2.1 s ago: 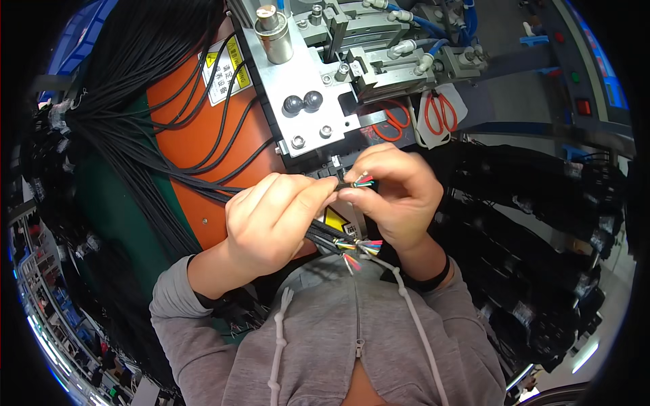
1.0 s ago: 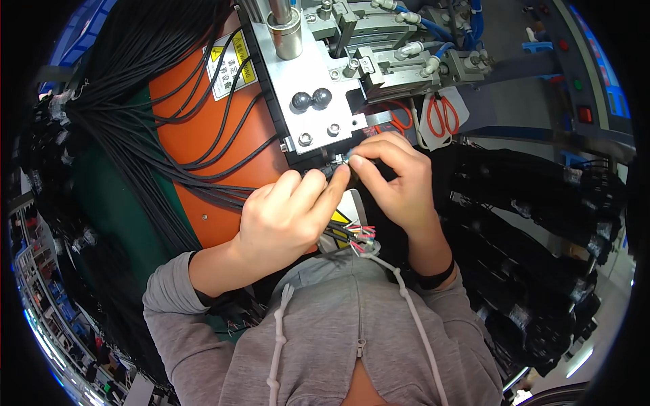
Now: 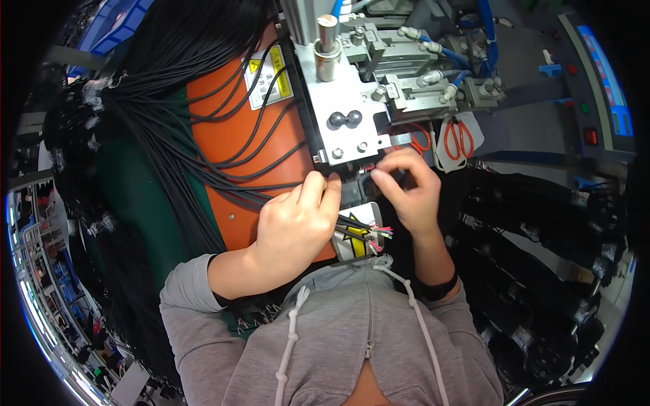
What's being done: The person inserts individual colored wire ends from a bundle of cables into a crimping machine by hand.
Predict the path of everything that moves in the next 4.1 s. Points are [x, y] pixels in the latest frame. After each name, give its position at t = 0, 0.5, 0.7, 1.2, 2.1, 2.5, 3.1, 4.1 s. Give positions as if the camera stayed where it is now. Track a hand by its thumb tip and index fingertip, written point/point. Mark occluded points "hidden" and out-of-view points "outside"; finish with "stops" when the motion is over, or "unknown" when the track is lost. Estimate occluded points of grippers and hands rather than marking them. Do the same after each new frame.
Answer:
small bunch of black cables: [242, 193] [278, 187] [269, 189] [263, 185] [241, 191] [247, 203] [239, 195] [242, 187]
left hand: [325, 201]/[328, 186] [377, 213]/[377, 191] [370, 207]/[365, 193] [370, 206]/[366, 190] [342, 204]/[366, 184] [341, 210]/[355, 184] [329, 199]/[340, 181] [350, 203]/[349, 191]
right hand: [374, 170]/[381, 168] [390, 193]/[402, 187] [383, 195]/[399, 186] [382, 199]/[395, 185] [377, 177]/[381, 176] [375, 177]/[379, 179] [365, 166]/[370, 169] [372, 194]/[381, 173]

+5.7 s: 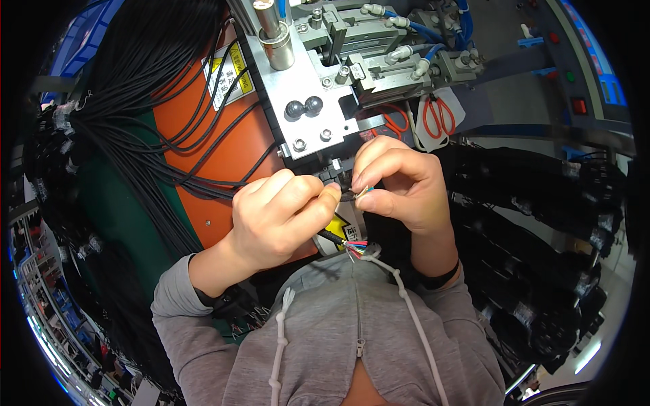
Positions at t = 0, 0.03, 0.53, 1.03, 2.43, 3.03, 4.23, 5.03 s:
small bunch of black cables: [211, 189] [211, 189] [211, 193] [210, 195] [212, 195] [208, 199] [207, 197] [215, 204]
left hand: [316, 203]/[332, 185] [316, 204]/[332, 185] [314, 190]/[322, 176] [315, 187]/[320, 180] [312, 190]/[328, 165] [333, 194]/[336, 176] [315, 193]/[322, 175] [310, 194]/[336, 165]
right hand: [349, 204]/[357, 186] [349, 206]/[357, 188] [350, 181]/[369, 175] [350, 170]/[363, 173] [343, 160]/[348, 159] [349, 204]/[360, 191] [347, 180]/[360, 175] [349, 159]/[354, 160]

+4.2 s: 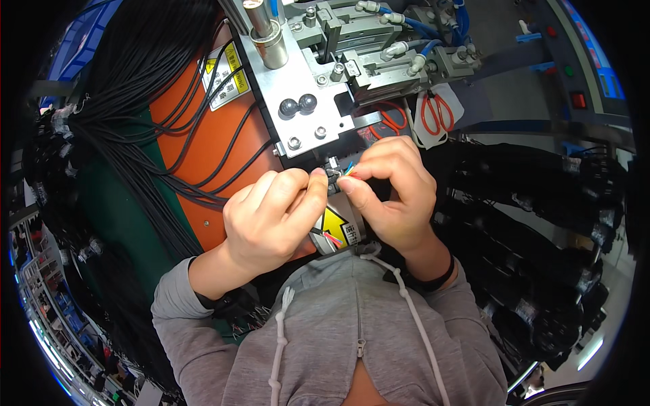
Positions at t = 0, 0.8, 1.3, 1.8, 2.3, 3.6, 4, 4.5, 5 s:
left hand: [312, 191]/[317, 173] [307, 193]/[333, 163] [307, 190]/[316, 169] [313, 191]/[317, 174] [322, 199]/[325, 183] [315, 194]/[326, 177] [317, 200]/[338, 178] [314, 196]/[327, 168] [315, 184]/[321, 167]
right hand: [343, 177]/[357, 172] [346, 157]/[351, 157] [340, 155]/[345, 151] [337, 209]/[343, 199] [333, 200]/[346, 179] [345, 176]/[362, 177] [355, 176]/[362, 173] [345, 158]/[350, 157] [341, 154]/[345, 152]

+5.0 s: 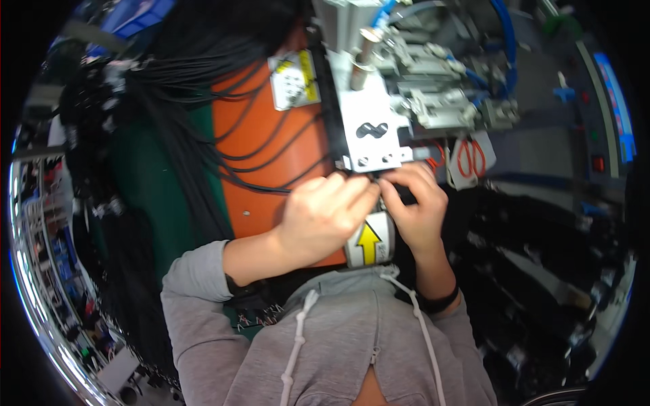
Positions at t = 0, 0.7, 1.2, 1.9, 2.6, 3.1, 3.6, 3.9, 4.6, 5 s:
thick bunch of black cables: [197, 188] [194, 187] [225, 182] [269, 163] [267, 167] [267, 170] [262, 174] [258, 176] [260, 180] [254, 172]
left hand: [360, 201]/[370, 187] [204, 172]/[185, 140] [236, 193]/[241, 149] [354, 213]/[367, 194] [373, 217]/[368, 202] [361, 212]/[370, 201] [359, 223]/[378, 198] [357, 218]/[381, 194] [354, 214]/[373, 188] [350, 204]/[368, 184]
right hand: [388, 179]/[391, 178] [432, 168]/[436, 169] [297, 261]/[285, 202] [412, 237]/[415, 220] [379, 204]/[390, 203] [391, 203]/[408, 202] [397, 202]/[405, 200] [393, 185]/[400, 188] [388, 182]/[393, 186] [384, 180]/[388, 182]

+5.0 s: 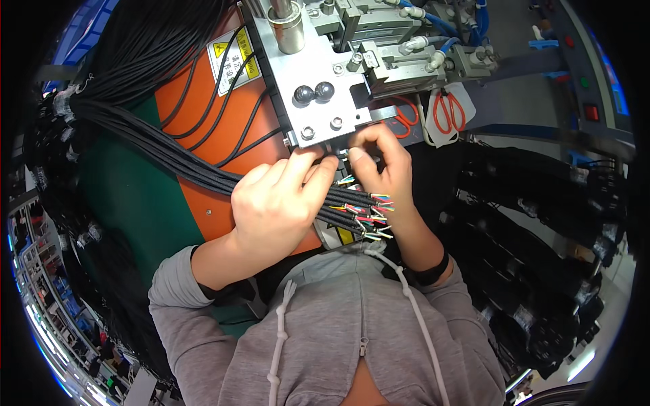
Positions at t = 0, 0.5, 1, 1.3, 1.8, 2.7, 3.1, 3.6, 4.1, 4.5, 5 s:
left hand: [313, 181]/[329, 156] [306, 182]/[313, 164] [333, 185]/[334, 162] [330, 182]/[327, 163] [333, 183]/[325, 176] [321, 187]/[342, 161] [324, 180]/[335, 157] [315, 187]/[324, 166] [337, 198]/[350, 174] [336, 187]/[334, 170] [332, 192]/[333, 173]
right hand: [350, 148]/[354, 150] [335, 197]/[333, 187] [338, 184]/[361, 160] [337, 179]/[362, 151] [339, 185]/[353, 169] [358, 153]/[366, 154] [356, 152]/[363, 151] [357, 149]/[361, 142] [362, 193]/[368, 170] [354, 187]/[378, 150] [355, 180]/[365, 170]

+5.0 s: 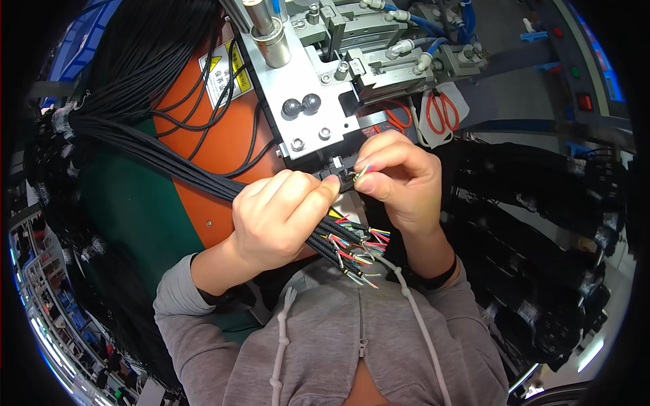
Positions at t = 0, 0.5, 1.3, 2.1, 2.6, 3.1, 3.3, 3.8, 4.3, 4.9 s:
left hand: [327, 200]/[326, 181] [322, 204]/[341, 177] [313, 191]/[325, 165] [325, 206]/[333, 183] [329, 201]/[328, 183] [319, 203]/[337, 174] [317, 205]/[339, 175] [314, 197]/[334, 165] [297, 193]/[302, 177] [324, 210]/[337, 185]
right hand: [348, 188]/[358, 177] [359, 179]/[367, 174] [346, 155]/[353, 155] [340, 198]/[349, 184] [336, 196]/[355, 178] [359, 185]/[369, 176] [356, 169]/[365, 166] [350, 156]/[355, 158] [344, 161]/[348, 157] [354, 213]/[363, 194]

